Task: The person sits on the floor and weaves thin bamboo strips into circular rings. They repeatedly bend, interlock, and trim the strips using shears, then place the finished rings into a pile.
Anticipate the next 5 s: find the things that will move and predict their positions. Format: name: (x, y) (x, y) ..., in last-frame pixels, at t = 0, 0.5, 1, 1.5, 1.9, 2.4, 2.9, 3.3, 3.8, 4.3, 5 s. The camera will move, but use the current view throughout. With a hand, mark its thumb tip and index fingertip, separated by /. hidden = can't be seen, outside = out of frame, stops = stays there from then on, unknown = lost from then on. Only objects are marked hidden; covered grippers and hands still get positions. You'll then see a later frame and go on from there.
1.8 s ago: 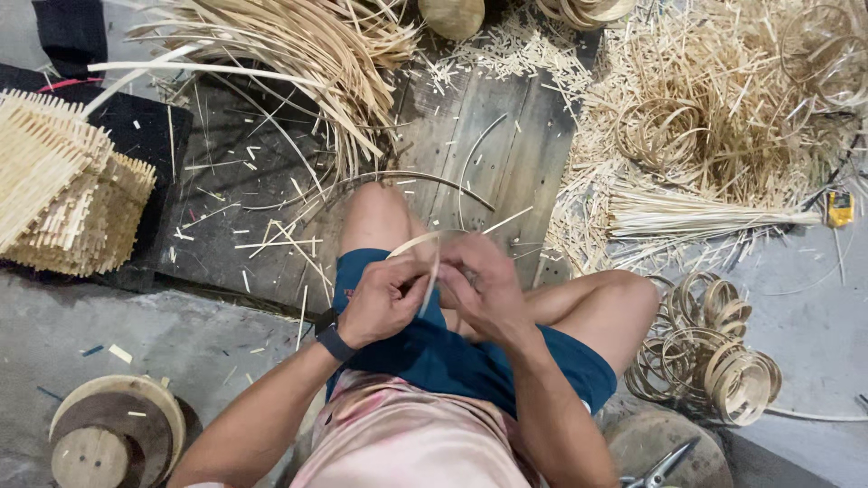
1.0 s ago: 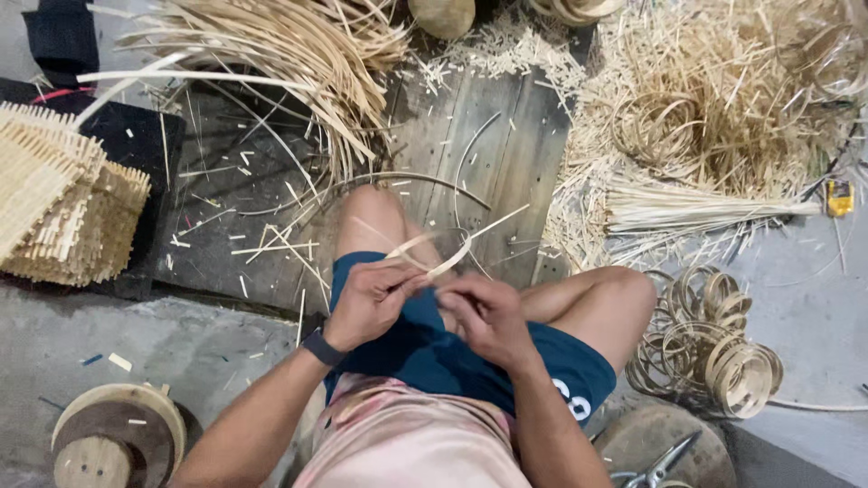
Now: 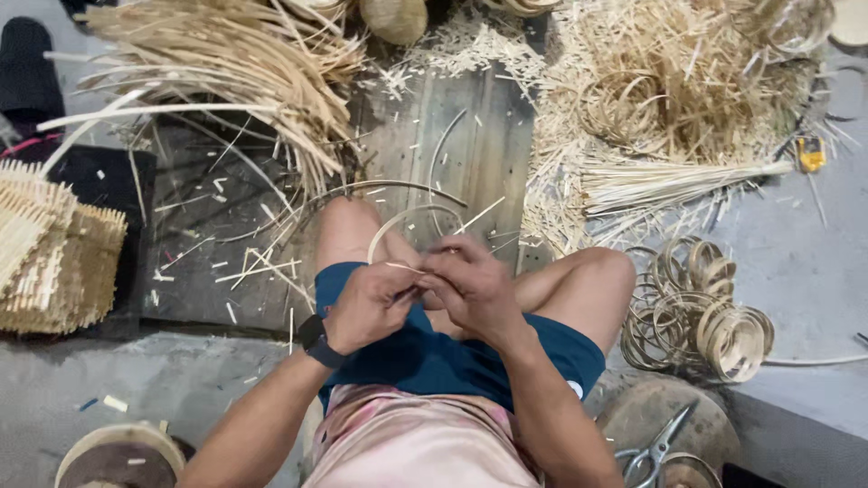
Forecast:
bamboo strip ring: (415, 237) (487, 279) (446, 235) (480, 254) (471, 303) (405, 266) (415, 282) (431, 302) (432, 312) (438, 275) (411, 269)
left hand: (415, 285)/(419, 278) (449, 299)/(458, 305) (432, 271)/(438, 254) (443, 274)/(440, 263) (436, 279)/(439, 273) (422, 255)/(430, 253) (433, 267)/(441, 262) (436, 262)/(436, 265) (435, 266)/(442, 274) (408, 250)/(399, 248) (381, 287)/(384, 274)
right hand: (431, 288)/(428, 273) (442, 246)/(428, 259) (441, 289)/(441, 281) (443, 262)/(433, 258) (452, 266)/(446, 255) (466, 258)/(460, 243) (453, 267)/(450, 262) (451, 264)/(452, 261) (452, 277)/(451, 273) (479, 251)/(477, 251) (397, 287)/(405, 305)

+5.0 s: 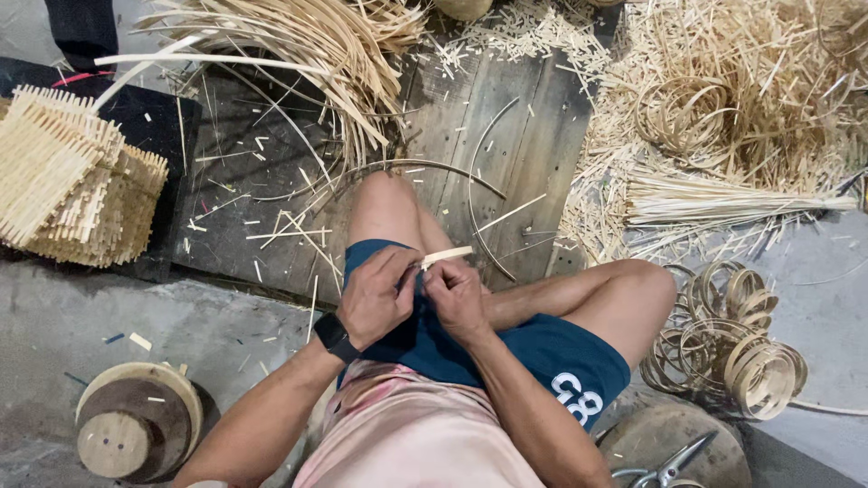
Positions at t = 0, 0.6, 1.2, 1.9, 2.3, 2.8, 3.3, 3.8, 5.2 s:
bamboo strip ring: (445, 256) (454, 228) (486, 288) (467, 338) (342, 268) hidden hidden hidden hidden
curved flat bamboo strip: (469, 187) (469, 187) (469, 187) (469, 187) (469, 187) (393, 227) (479, 255) (442, 251) (422, 262)
left hand: (414, 271)/(419, 258) (450, 299)/(465, 279) (477, 273)/(484, 275) (461, 238)/(465, 279) (388, 238)/(390, 243) (324, 184)/(363, 183) (293, 198)/(329, 227) (398, 255)/(379, 272) (417, 276)/(408, 287)
right hand: (427, 271)/(432, 290) (492, 280)/(488, 307) (499, 292)/(509, 272) (473, 297)/(476, 273) (518, 243)/(523, 239) (477, 292)/(470, 277) (558, 247)/(542, 236) (453, 237)/(464, 259) (428, 282)/(426, 271)

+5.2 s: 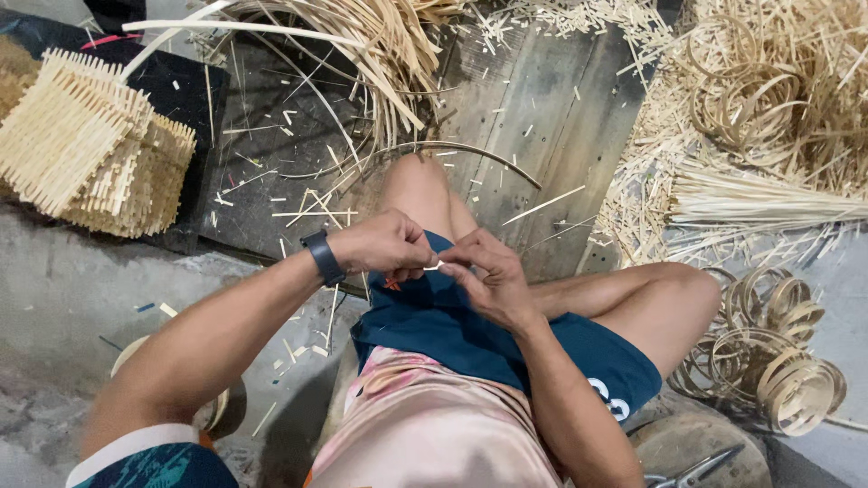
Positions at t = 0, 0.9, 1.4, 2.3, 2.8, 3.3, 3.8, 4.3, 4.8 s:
curved flat bamboo strip: (434, 266) (523, 245) (514, 192) (531, 262) (512, 269) (510, 230) (514, 195) (523, 196) (531, 210)
thin bamboo binding strip: hidden hidden hidden (524, 228) (514, 225) (526, 222) (535, 213) (527, 222) (510, 234)
left hand: (436, 259)/(426, 269) (463, 234)/(471, 249) (440, 185)/(449, 197) (480, 216)/(484, 231) (467, 215)/(473, 228) (447, 197)/(454, 208) (444, 177)/(453, 183) (479, 219)/(494, 225) (497, 244)/(506, 235)
right hand: (446, 268)/(444, 256) (516, 236)/(521, 229) (664, 217)/(664, 208) (554, 186)/(542, 218) (534, 188)/(540, 227) (578, 202)/(560, 244) (575, 225)/(537, 250) (561, 244)/(536, 230) (528, 251)/(532, 246)

